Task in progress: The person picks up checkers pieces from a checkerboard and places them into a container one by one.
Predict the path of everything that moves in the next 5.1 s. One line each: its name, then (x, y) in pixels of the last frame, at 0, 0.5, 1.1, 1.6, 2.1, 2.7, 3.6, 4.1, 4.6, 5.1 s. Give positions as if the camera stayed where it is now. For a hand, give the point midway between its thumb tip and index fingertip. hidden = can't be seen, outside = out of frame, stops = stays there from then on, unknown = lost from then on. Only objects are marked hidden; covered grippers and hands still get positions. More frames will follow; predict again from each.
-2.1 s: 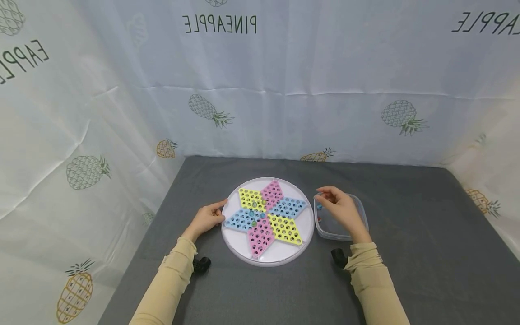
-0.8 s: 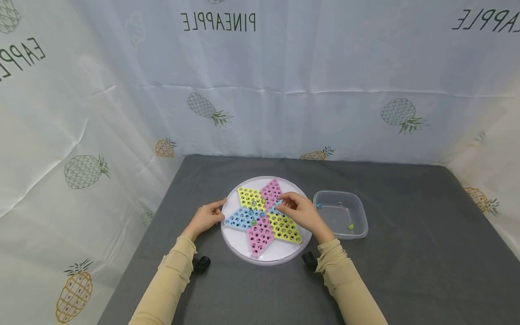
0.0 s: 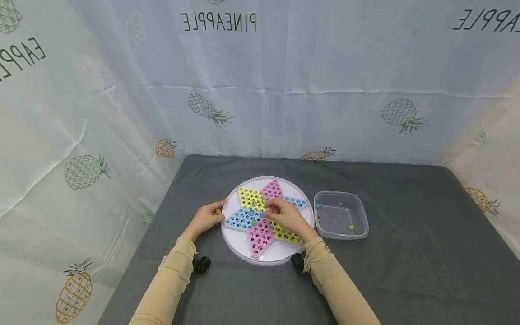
blue glass marble: (262, 214) (263, 214) (263, 214) (263, 214) (265, 212) (270, 211) (292, 208) (308, 206) (320, 206) (319, 207)
right hand: (264, 213) (261, 218) (261, 218) (262, 218) (264, 215) (269, 215) (292, 211) (311, 209) (325, 210) (325, 212)

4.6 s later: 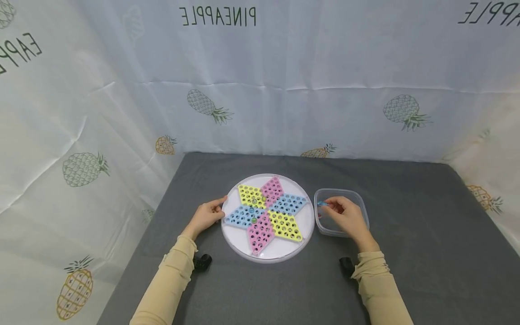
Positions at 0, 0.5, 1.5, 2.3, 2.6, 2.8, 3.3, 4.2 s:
right hand: (326, 208) (326, 210) (327, 205) (313, 204) (300, 205) (290, 207) (268, 212) (253, 221)

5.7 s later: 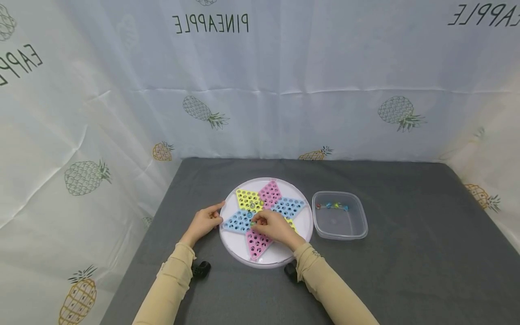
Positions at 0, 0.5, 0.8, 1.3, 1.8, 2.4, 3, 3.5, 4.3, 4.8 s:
green glass marble: (253, 224) (258, 221) (268, 219) (297, 210) (317, 206) hidden hidden hidden hidden hidden
right hand: (251, 229) (257, 225) (267, 224) (296, 215) (318, 210) (322, 211) (323, 209) (316, 207) (279, 198) (264, 201)

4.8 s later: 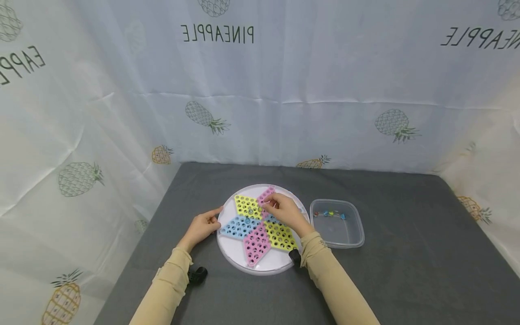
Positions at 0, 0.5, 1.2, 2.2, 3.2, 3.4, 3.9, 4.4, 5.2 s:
yellow-green glass marble: (260, 209) (260, 209) (260, 209) (262, 209) (283, 210) (289, 211) (310, 212) (318, 215) (315, 231)
right hand: (263, 206) (259, 209) (259, 212) (260, 211) (283, 215) (288, 214) (312, 214) (321, 217) (321, 218)

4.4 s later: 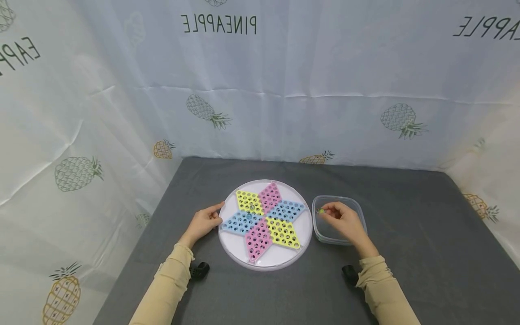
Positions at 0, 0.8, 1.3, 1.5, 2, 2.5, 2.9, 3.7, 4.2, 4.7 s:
yellow-green glass marble: (321, 212) (318, 230) stops
right hand: (324, 214) (323, 215) (324, 213) (323, 213) (313, 210) (293, 206) (277, 203) (259, 212) (250, 218) (247, 221)

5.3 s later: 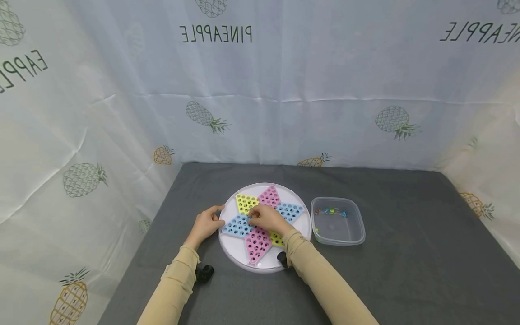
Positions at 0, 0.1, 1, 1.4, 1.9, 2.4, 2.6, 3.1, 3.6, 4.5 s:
light blue glass marble: (249, 218) (249, 219) (248, 217) (254, 215) (264, 214) (280, 212) (287, 210) (305, 208) (316, 208) (317, 220)
right hand: (247, 223) (247, 223) (247, 221) (253, 219) (262, 218) (280, 216) (288, 214) (305, 211) (317, 211) (319, 213)

